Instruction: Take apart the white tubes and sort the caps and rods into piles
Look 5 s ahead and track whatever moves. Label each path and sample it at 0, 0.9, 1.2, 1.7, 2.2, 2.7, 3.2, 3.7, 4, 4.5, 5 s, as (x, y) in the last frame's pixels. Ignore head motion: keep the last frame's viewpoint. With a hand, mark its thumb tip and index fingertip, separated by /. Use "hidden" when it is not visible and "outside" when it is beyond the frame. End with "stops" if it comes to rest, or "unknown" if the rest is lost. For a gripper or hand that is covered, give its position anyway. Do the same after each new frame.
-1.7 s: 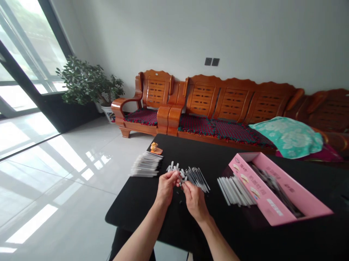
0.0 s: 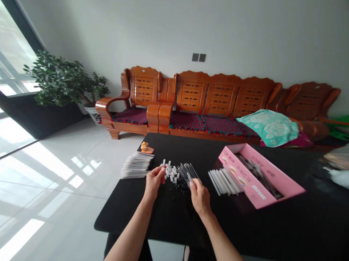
white tube: (190, 179) (227, 177) (234, 180) hidden hidden hidden hidden hidden hidden hidden hidden
small white cap: (163, 166) (161, 170) (160, 170) (159, 174) stops
left hand: (165, 168)/(167, 167) (166, 171)/(164, 169) (163, 173)/(162, 169) (164, 179)/(164, 177) (164, 179)/(164, 177) unknown
right hand: (193, 182)/(190, 182) (227, 176)/(227, 174) (240, 183)/(239, 183) (239, 193)/(237, 193) (237, 192)/(237, 194) (234, 189)/(235, 192) (233, 186)/(233, 188) unknown

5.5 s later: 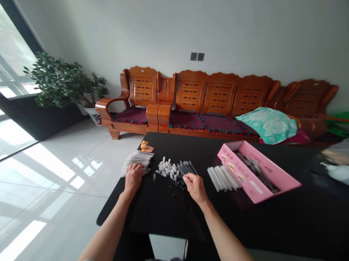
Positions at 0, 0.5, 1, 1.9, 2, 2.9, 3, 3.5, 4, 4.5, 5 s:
white tube: hidden (171, 174) (168, 175) (165, 173) (165, 173) (165, 173) (165, 173) (165, 173) (158, 170) (160, 171) (149, 169)
thin dark-tipped rod: hidden hidden hidden hidden hidden hidden hidden hidden hidden (176, 179) (190, 175)
left hand: (143, 169)/(146, 167) (173, 177)/(179, 175) (167, 170)/(171, 172) (168, 170)/(168, 174) (168, 170)/(168, 174) (167, 170)/(168, 173) (167, 170)/(168, 173) (168, 171)/(168, 174) (163, 169)/(163, 172) (164, 170)/(165, 173) (151, 165)/(152, 166)
right hand: (184, 177)/(183, 183) (178, 172)/(177, 181) (178, 176)/(178, 182) (177, 179)/(177, 184) (178, 178)/(176, 185) (178, 179)/(177, 184) (178, 178)/(177, 184) (178, 179)/(178, 184) (183, 179)/(184, 183) (179, 177)/(178, 182) (195, 178)/(194, 182)

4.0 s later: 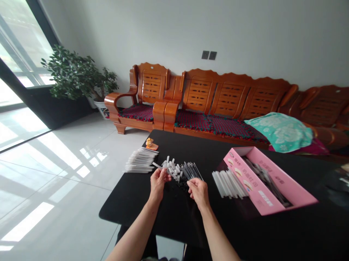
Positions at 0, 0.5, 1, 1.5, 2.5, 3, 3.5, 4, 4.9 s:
white tube: (162, 169) (164, 170) (154, 167) (180, 179) (180, 176) (182, 174) (189, 177) (214, 179) hidden
thin dark-tipped rod: hidden (180, 179) (194, 178) hidden hidden hidden hidden hidden hidden
left hand: (167, 169)/(167, 172) (169, 170)/(169, 173) (156, 163)/(156, 164) (179, 174)/(181, 175) (176, 166)/(180, 168) (177, 161)/(180, 164) (164, 156)/(165, 157) (175, 174)/(175, 170) (152, 168)/(155, 163)
right hand: (186, 180)/(187, 184) (183, 179)/(181, 183) (199, 180)/(198, 185) (189, 176)/(184, 183) (182, 176)/(176, 184) (183, 170)/(177, 178) (190, 179)/(187, 182) (214, 179)/(214, 181) (202, 177)/(201, 177)

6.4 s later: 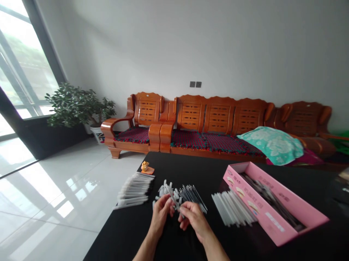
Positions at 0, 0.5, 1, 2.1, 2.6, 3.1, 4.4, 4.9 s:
white tube: (174, 203) (167, 186) (171, 185) (170, 187) stops
left hand: (173, 200)/(175, 197) (167, 184)/(169, 184) (170, 183)/(172, 183) (171, 184)/(172, 186) stops
right hand: (180, 204)/(179, 210) (182, 193)/(180, 202) (186, 189)/(183, 199) (184, 194)/(183, 200) (183, 195)/(183, 200) stops

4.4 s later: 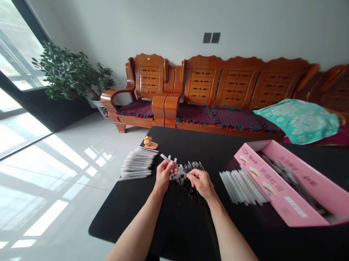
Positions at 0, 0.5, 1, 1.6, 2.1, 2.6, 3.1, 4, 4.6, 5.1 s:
white tube: (172, 164) (172, 164) (167, 163) (163, 162) (180, 168) (186, 180) (184, 175) (184, 178) (204, 173) (244, 181)
thin dark-tipped rod: hidden hidden (183, 177) (204, 169) hidden hidden hidden hidden hidden hidden
left hand: (174, 162)/(175, 164) (173, 162)/(174, 164) (170, 160)/(171, 163) (164, 158)/(165, 159) (180, 166)/(179, 165) (177, 163)/(182, 165) (179, 162)/(183, 166) (180, 165)/(182, 168) (182, 161)/(181, 163) (182, 168)/(180, 167)
right hand: (188, 174)/(188, 181) (188, 176)/(188, 179) (187, 179)/(189, 181) (208, 171)/(209, 177) (196, 171)/(196, 176) (185, 174)/(181, 179) (182, 171)/(181, 179) (183, 174)/(181, 181) (205, 172)/(202, 175) (241, 177)/(238, 179)

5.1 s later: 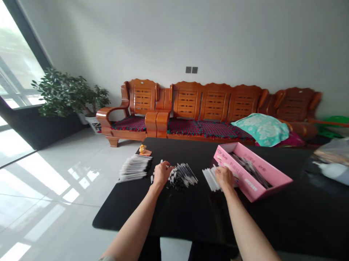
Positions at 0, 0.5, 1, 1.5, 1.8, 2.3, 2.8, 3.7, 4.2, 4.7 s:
white tube: hidden hidden hidden (129, 183) (129, 186) (167, 174) (165, 170) stops
left hand: (172, 167)/(170, 167) (142, 175)/(143, 174) (137, 181)/(139, 178) (139, 185)/(142, 183) (143, 184)/(146, 184) (169, 175)/(173, 175) (168, 167)/(169, 171) stops
right hand: (217, 170)/(216, 173) (215, 171)/(216, 173) (203, 175)/(203, 178) (187, 175)/(186, 178) (176, 178)/(176, 185) (172, 172)/(173, 181) (175, 172)/(174, 181) stops

